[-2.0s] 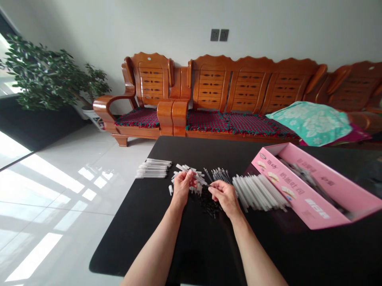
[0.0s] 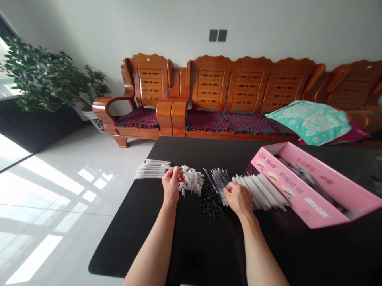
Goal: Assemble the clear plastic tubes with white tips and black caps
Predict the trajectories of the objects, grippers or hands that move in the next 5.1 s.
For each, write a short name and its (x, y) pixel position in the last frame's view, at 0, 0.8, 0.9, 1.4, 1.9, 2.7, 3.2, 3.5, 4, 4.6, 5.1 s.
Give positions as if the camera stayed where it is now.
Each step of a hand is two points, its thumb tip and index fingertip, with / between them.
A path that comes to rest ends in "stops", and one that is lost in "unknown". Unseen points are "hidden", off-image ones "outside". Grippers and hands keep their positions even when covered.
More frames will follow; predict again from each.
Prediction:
translucent plastic pen tube: (172, 169) (201, 184) (204, 187) (207, 190) (243, 179) (242, 185) hidden hidden hidden hidden hidden
translucent plastic pen tube: hidden hidden hidden hidden hidden hidden (150, 176) (150, 180) (156, 180) (189, 178) (198, 171)
left hand: (179, 167)/(181, 170) (192, 172)/(196, 171) (196, 175)/(200, 174) (187, 169)/(189, 172) (191, 172)/(189, 169) (188, 173)/(186, 172) (158, 175)/(160, 175) (164, 176)/(162, 176) (169, 181)/(170, 178) (200, 178)/(203, 178) (197, 172)/(196, 176)
right hand: (228, 188)/(228, 193) (209, 188)/(204, 197) (209, 188)/(203, 197) (205, 189)/(206, 200) (242, 179)/(243, 178) (237, 178)/(239, 182) (237, 178)/(238, 180) (237, 178)/(238, 179) (236, 179)/(237, 180) (219, 182)/(216, 187) (216, 181)/(213, 187)

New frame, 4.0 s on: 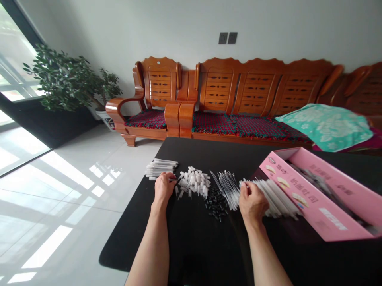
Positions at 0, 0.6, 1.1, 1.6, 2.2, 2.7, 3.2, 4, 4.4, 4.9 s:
translucent plastic pen tube: (163, 180) (196, 180) (205, 173) (205, 179) (203, 178) (203, 179) (203, 179) (202, 179) (189, 173) (201, 179)
left hand: (175, 181)/(176, 178) (207, 180)/(210, 180) (204, 174)/(203, 178) (202, 173)/(203, 176) (201, 173)/(202, 177) (201, 173)/(202, 177) (201, 173)/(202, 176) (201, 173)/(202, 177) (195, 170)/(195, 175) (199, 172)/(199, 176)
right hand: (244, 183)/(244, 184) (226, 185)/(222, 190) (223, 184)/(220, 189) (220, 186)/(217, 195) (217, 188)/(216, 195) (216, 190)/(217, 192) (217, 189)/(215, 195) stops

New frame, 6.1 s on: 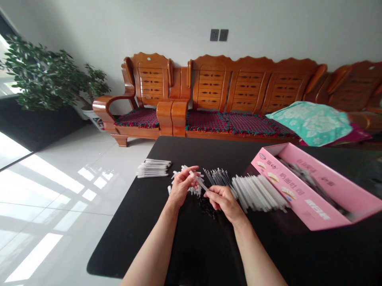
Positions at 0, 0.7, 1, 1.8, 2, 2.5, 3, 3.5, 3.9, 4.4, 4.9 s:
translucent plastic pen tube: (201, 183) (213, 182) (233, 182) (246, 187) hidden hidden hidden hidden hidden hidden hidden
translucent plastic pen tube: hidden hidden hidden hidden (150, 175) (155, 180) (181, 179) (199, 175) (199, 178) stops
small white pen cap: (192, 173) (170, 167) (185, 170) (185, 174) hidden hidden hidden hidden hidden hidden hidden
left hand: (196, 175)/(199, 170) (174, 166)/(175, 168) (189, 172)/(189, 175) (188, 174)/(186, 174) (162, 170)/(164, 167) (165, 177)/(166, 176) (193, 175)/(193, 175) (198, 177)/(197, 178) (196, 172)/(199, 175) stops
right hand: (207, 191)/(206, 198) (214, 186)/(212, 192) (231, 181)/(232, 183) (241, 183)/(241, 185) (236, 181)/(236, 185) (235, 181)/(234, 185) (219, 183)/(216, 188) (221, 179)/(217, 185) (217, 180)/(212, 186) (213, 183)/(211, 191) (211, 184)/(210, 193)

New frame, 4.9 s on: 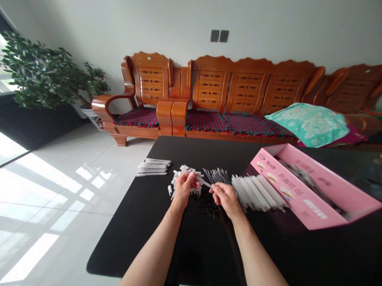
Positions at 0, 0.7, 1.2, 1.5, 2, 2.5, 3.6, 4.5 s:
translucent plastic pen tube: (197, 178) (197, 178) (197, 178) (196, 178) (194, 176) (188, 174) (197, 179) (202, 184)

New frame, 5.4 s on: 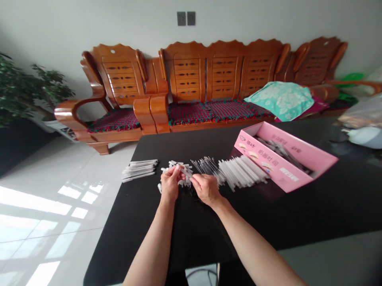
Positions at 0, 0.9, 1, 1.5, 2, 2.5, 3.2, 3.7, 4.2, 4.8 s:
translucent plastic pen tube: (192, 177) (211, 170) (221, 167) (234, 170) hidden hidden hidden hidden hidden hidden
translucent plastic pen tube: hidden hidden hidden hidden (137, 176) (143, 182) (187, 172) (186, 171) (182, 170) (183, 170)
small white pen cap: (181, 168) (170, 167) (171, 168) (168, 168) hidden hidden hidden hidden hidden hidden
left hand: (181, 166)/(184, 168) (173, 166)/(172, 165) (173, 168)/(172, 168) (170, 169)/(169, 167) (147, 176)/(148, 172) (153, 176)/(154, 175) (194, 171)/(195, 169) (185, 167)/(188, 169) (183, 166)/(185, 171) (183, 166)/(184, 171)
right hand: (191, 179)/(194, 186) (210, 169)/(209, 170) (219, 165)/(219, 167) (231, 166)/(231, 167) (229, 166)/(230, 167) (225, 165)/(225, 167) (203, 170)/(203, 178) (204, 168)/(200, 176) (196, 176)/(197, 181) (198, 174)/(198, 181)

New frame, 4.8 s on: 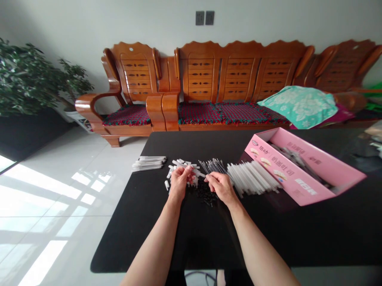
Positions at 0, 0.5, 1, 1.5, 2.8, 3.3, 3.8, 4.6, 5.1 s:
translucent plastic pen tube: (192, 170) (191, 170) (191, 169) (179, 166) (198, 171) (204, 179) (221, 169) (232, 174) hidden
small white pen cap: hidden hidden hidden hidden (188, 163) (194, 170) (179, 162) (179, 165) hidden
left hand: (192, 165)/(193, 171) (192, 165)/(193, 170) (192, 165)/(192, 170) (186, 164)/(187, 169) (194, 169)/(197, 164) (197, 171)/(200, 168) (179, 163)/(182, 163) (178, 166)/(178, 165) (157, 171)/(159, 166)
right hand: (207, 176)/(206, 183) (205, 177)/(205, 178) (206, 178)/(206, 180) (206, 178)/(205, 181) (206, 178)/(205, 184) (206, 179)/(202, 190) (221, 168)/(215, 170) (228, 170)/(228, 169) (228, 168)/(228, 170)

